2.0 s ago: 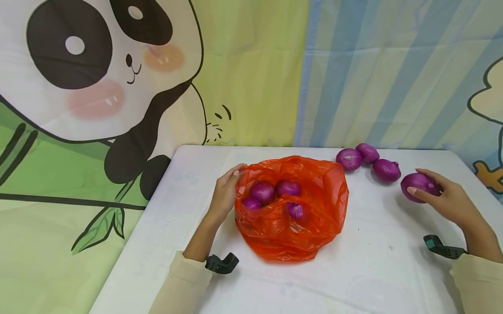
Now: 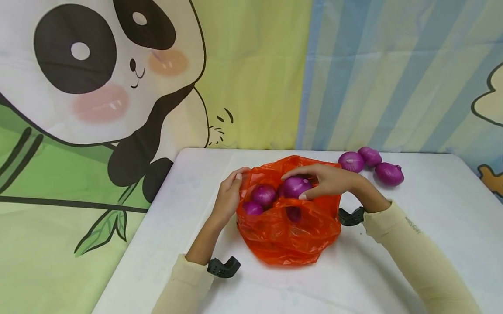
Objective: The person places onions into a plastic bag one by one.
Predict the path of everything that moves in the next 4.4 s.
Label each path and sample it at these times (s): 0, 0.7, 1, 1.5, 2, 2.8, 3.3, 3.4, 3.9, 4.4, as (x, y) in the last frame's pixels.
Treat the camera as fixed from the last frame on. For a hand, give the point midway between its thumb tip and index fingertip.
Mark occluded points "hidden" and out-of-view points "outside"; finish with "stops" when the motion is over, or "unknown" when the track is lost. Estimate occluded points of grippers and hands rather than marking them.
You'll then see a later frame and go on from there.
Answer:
purple onion: (297, 189) (294, 179) (281, 197) (273, 211) hidden hidden hidden hidden hidden hidden
right hand: (291, 190) (284, 181) (272, 198) (272, 200) (285, 189) (318, 157) (337, 148) (341, 146) (344, 152) (339, 161)

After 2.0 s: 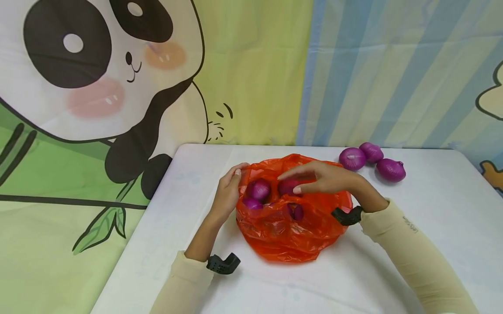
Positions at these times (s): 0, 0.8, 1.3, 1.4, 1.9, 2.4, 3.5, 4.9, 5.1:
purple onion: (351, 159) (351, 159) (351, 159) (351, 159) (351, 159) (345, 158) (341, 143) (294, 148) (285, 170)
right hand: (286, 187) (320, 154) (339, 144) (343, 143) (345, 148) (341, 157) (337, 139) (293, 148) (282, 169)

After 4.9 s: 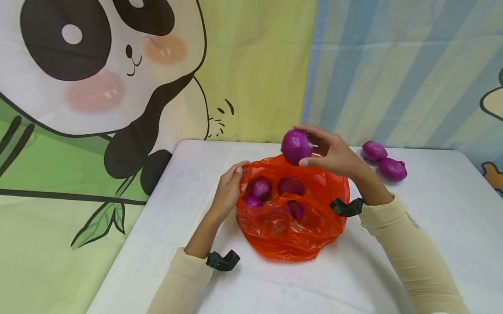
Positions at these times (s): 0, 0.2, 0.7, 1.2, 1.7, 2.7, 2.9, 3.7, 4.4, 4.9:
purple onion: (297, 147) (286, 168) (283, 193) (279, 176) (275, 191) stops
right hand: (295, 146) (283, 167) (277, 193) (275, 175) (279, 173) (332, 154) (343, 152) (388, 145) (400, 152) (392, 165)

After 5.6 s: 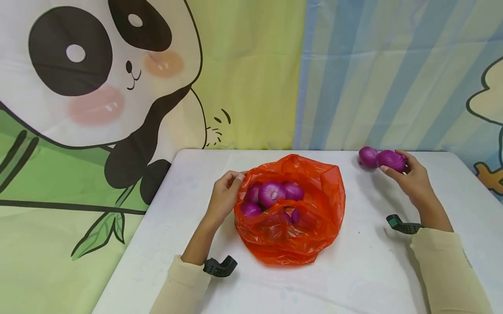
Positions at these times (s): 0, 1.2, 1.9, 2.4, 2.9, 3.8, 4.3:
purple onion: (391, 162) (349, 140) (290, 165) (286, 192) (285, 182) (278, 179) (274, 183)
right hand: (389, 157) (350, 139) (289, 168) (284, 193) (285, 180) stops

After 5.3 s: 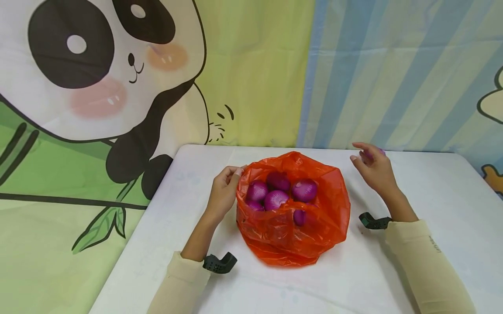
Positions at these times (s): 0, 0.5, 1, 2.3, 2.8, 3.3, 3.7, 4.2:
purple onion: (373, 155) (373, 155) (374, 157) (357, 139) (340, 126) (321, 127) (284, 173) (279, 195)
right hand: (352, 151) (379, 142) (378, 145) (354, 136) (337, 124) (320, 128) (285, 171) (278, 195)

